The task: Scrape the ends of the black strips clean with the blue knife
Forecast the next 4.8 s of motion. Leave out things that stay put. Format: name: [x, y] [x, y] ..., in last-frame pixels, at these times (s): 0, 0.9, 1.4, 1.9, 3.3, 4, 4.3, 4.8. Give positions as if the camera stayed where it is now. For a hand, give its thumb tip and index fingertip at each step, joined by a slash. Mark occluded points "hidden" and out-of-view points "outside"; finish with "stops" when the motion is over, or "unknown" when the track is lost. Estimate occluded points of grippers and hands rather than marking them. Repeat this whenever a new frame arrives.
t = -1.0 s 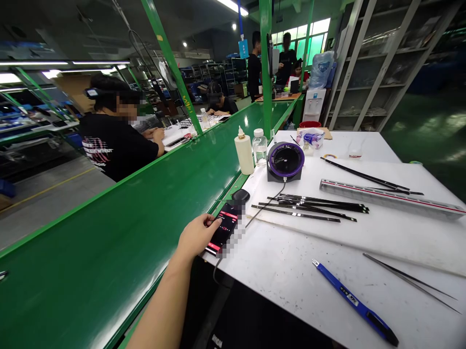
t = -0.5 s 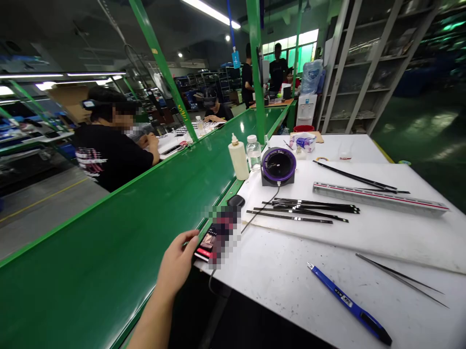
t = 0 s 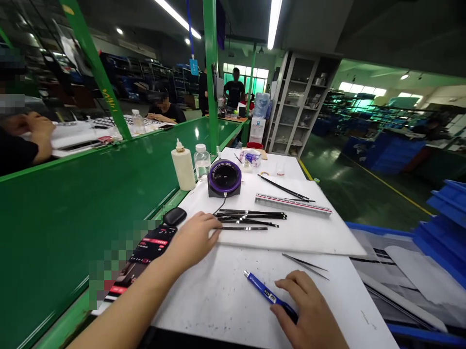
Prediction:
blue utility knife: [271, 296] [271, 296] [271, 296] [271, 296] [276, 283] [276, 317] [271, 344] [260, 342]
thin black strip: [239, 228] outside outside hidden hidden outside outside outside
left hand: [218, 230]/[220, 230] outside outside outside outside [204, 340]/outside stops
right hand: [276, 306]/[272, 287] [290, 339]/[275, 319] unknown

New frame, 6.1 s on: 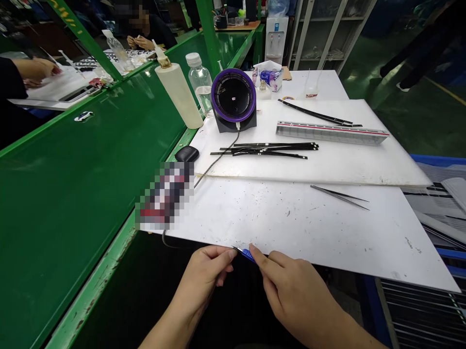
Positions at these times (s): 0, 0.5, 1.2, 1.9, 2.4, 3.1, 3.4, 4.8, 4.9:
blue utility knife: [253, 259] [253, 259] [253, 259] [255, 262] [272, 274] [267, 272] [270, 264] [241, 256] [241, 257]
thin black strip: hidden hidden hidden hidden hidden [218, 336] [206, 329] [201, 296] [201, 296]
left hand: [236, 249]/[233, 260] [237, 248]/[234, 259] [237, 247]/[236, 257] [236, 251]/[237, 258] [241, 270]/[241, 273] [244, 293]/[245, 305] [236, 282]/[242, 288] [227, 246]/[230, 256] [227, 246]/[229, 256]
right hand: [267, 275]/[247, 247] [265, 273]/[247, 247] [268, 272]/[248, 246] [268, 275]/[252, 249] [259, 280]/[254, 259] [245, 284]/[252, 298] [261, 272]/[255, 265] [258, 273]/[236, 249] [257, 272]/[236, 248]

